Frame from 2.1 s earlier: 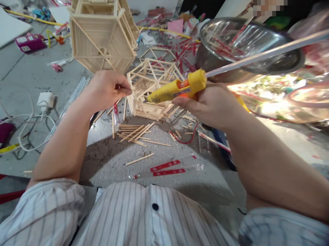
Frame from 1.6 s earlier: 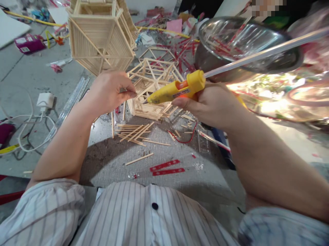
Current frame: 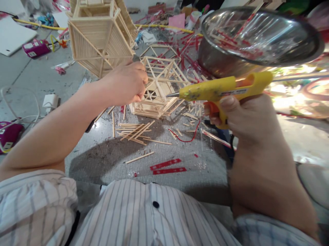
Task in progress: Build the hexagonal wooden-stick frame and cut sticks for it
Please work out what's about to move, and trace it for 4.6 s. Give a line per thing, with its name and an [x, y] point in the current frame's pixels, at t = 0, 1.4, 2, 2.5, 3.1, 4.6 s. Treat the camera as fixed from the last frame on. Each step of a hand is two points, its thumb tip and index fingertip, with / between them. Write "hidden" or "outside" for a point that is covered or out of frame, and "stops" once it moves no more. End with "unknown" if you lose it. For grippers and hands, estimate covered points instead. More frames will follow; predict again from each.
yellow hot glue gun: [226, 90] [235, 75] [217, 82] [215, 85] [214, 85] [243, 73]
open hexagonal wooden-stick frame: [158, 87] [157, 87] [156, 84] [153, 86] [152, 86] [155, 86]
left hand: [142, 98]/[136, 102] [148, 132]/[154, 125] [152, 123]/[155, 109] [139, 116]/[148, 112] [136, 113]/[145, 111] [126, 109]/[128, 107]
right hand: [218, 97]/[214, 106] [268, 69]/[224, 85] [244, 79]/[205, 81] [236, 83]/[203, 91] [238, 81]/[200, 88] [278, 71]/[221, 85]

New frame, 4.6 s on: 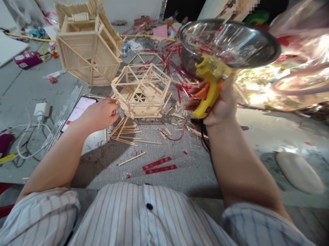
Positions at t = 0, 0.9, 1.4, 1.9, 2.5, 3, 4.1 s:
yellow hot glue gun: [212, 77] [224, 71] [233, 67] [238, 63] [234, 67] [227, 69] [195, 96]
short wooden stick piece: hidden hidden hidden hidden hidden [180, 105] [167, 131]
left hand: [117, 114]/[119, 112] [171, 182]/[165, 185] [169, 144]/[162, 144] [168, 122]/[171, 121] [176, 114]/[176, 107] [175, 110]/[175, 110] [167, 141]/[164, 143]
right hand: [235, 75]/[197, 88] [252, 66]/[206, 84] [268, 60]/[212, 81] [282, 54]/[217, 78] [264, 59]/[214, 79] [255, 64]/[213, 87] [185, 106]/[190, 109]

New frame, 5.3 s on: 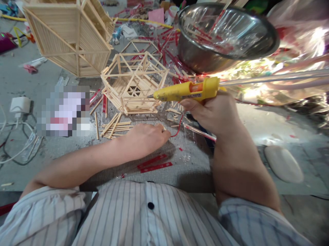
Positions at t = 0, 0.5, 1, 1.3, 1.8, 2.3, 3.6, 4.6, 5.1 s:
yellow hot glue gun: [190, 90] [192, 90] [194, 89] [196, 89] [198, 88] [200, 88] [195, 93] [249, 73] [249, 72]
short wooden stick piece: [164, 127] [163, 128] [163, 127] [163, 127] [163, 128] [164, 128] [152, 99] [153, 89] [154, 93]
left hand: [157, 136]/[157, 138] [156, 138]/[157, 141] [154, 137]/[153, 140] [153, 135]/[153, 139] [154, 135]/[153, 138] [154, 135]/[153, 139] [140, 110]/[140, 115] [152, 92]/[150, 95] [152, 93]/[150, 97]
right hand: [180, 100]/[175, 99] [182, 99]/[177, 95] [183, 99]/[181, 98] [184, 99]/[179, 97] [186, 98]/[182, 96] [190, 99]/[186, 101] [186, 105]/[189, 109] [221, 87]/[228, 97] [220, 84]/[223, 91]

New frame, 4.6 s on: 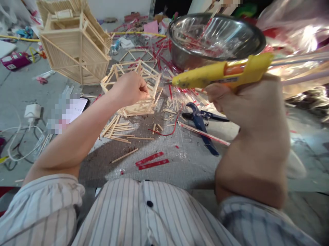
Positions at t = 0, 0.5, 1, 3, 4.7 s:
left hand: [146, 95]/[146, 98] [147, 96]/[147, 99] [151, 93]/[143, 99] [146, 82]/[144, 87] [137, 116]/[132, 122]

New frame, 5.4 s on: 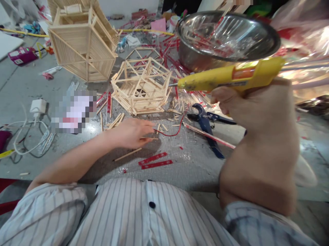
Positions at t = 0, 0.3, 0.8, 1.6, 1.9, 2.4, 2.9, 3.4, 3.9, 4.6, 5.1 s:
yellow hot glue gun: hidden hidden [251, 69] [287, 60] [286, 60] [278, 59] [277, 58] [271, 59] [262, 61] [259, 63] [210, 82]
open hexagonal wooden-stick frame: [141, 86] [141, 86] [141, 86] [143, 84] [153, 88] [140, 85] stops
left hand: [147, 137]/[149, 134] [126, 119]/[121, 121] [147, 122]/[147, 111] [132, 116]/[132, 111] [130, 112]/[130, 108] [121, 106]/[117, 101] [121, 113]/[119, 108] [178, 120]/[180, 108] [188, 115]/[179, 100] [168, 119]/[169, 119] [171, 119]/[171, 120]

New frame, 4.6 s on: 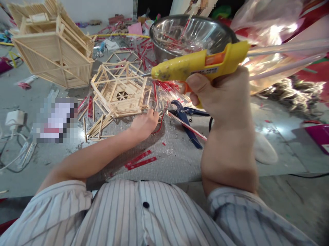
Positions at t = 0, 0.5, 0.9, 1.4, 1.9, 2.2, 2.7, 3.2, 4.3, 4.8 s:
yellow hot glue gun: [205, 65] [172, 83] [155, 92] [146, 97] [145, 98] [148, 96] [145, 93] stops
short wooden stick piece: [159, 113] [162, 115] [153, 126] [141, 129] [143, 128] [143, 131] [143, 133] [143, 136] stops
left hand: [150, 119]/[152, 118] [153, 118]/[154, 119] [144, 136]/[146, 136] [131, 138]/[136, 142] [135, 139]/[141, 140] [136, 142]/[142, 144] [138, 145]/[137, 149] stops

